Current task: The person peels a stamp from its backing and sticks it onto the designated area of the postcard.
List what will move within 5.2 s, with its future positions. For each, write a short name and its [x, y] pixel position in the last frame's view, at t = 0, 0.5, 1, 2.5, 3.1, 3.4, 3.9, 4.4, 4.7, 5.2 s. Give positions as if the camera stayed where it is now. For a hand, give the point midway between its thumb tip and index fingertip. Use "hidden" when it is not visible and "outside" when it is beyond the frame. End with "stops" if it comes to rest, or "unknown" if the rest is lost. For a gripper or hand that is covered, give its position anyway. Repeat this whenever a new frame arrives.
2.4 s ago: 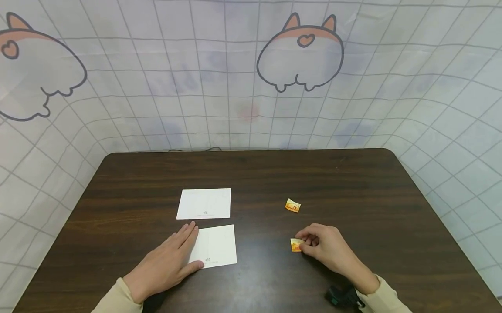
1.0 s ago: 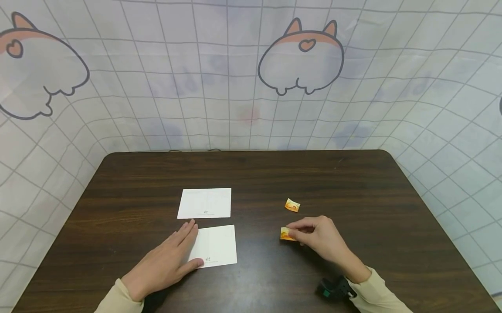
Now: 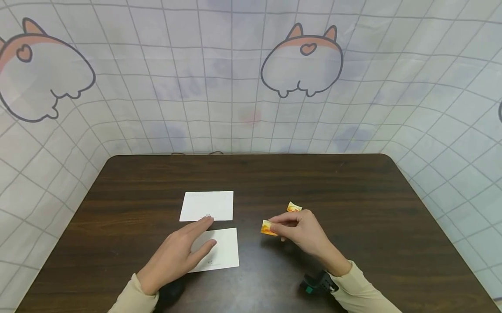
orange and yellow stamp: [268, 228] [262, 223] [252, 228] [249, 241] [247, 240] [247, 240] [246, 239] [247, 241] [247, 242] [252, 239]
left hand: [215, 227] [225, 221] [237, 224] [246, 234] [243, 231] [244, 232] [243, 230] [247, 232] stops
right hand: [267, 223] [262, 218] [253, 223] [250, 234] [253, 228] [252, 232] [253, 236] [255, 241] [256, 239] [257, 233]

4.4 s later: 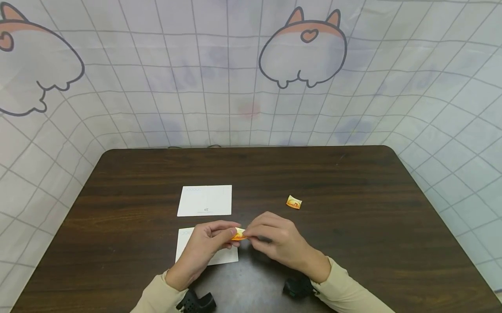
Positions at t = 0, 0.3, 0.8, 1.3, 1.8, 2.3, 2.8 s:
right hand: [246, 234] [247, 232] [249, 226] [249, 224] [250, 222] [249, 225] [246, 231]

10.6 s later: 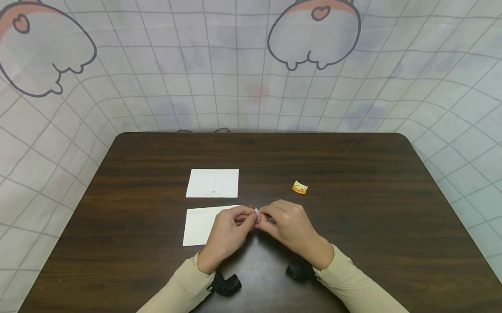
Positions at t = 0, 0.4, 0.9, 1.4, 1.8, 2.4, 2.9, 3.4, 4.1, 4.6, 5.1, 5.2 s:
orange and yellow stamp: [256, 212] [256, 211] [254, 208] [257, 205] [257, 205] [257, 206] [257, 208] [257, 205] [258, 203] [257, 203] stops
left hand: [257, 213] [256, 212] [255, 209] [257, 206] [257, 206] [259, 208] [258, 209] [259, 206] [258, 206] [257, 203] stops

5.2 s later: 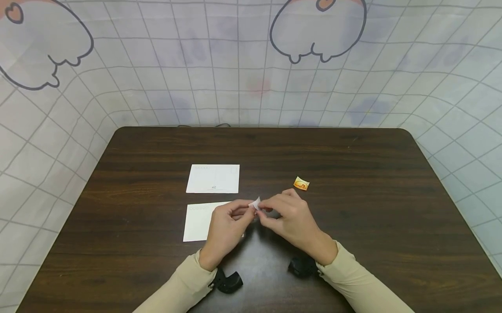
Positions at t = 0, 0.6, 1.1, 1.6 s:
right hand: [258, 209] [261, 206] [262, 205] [264, 200]

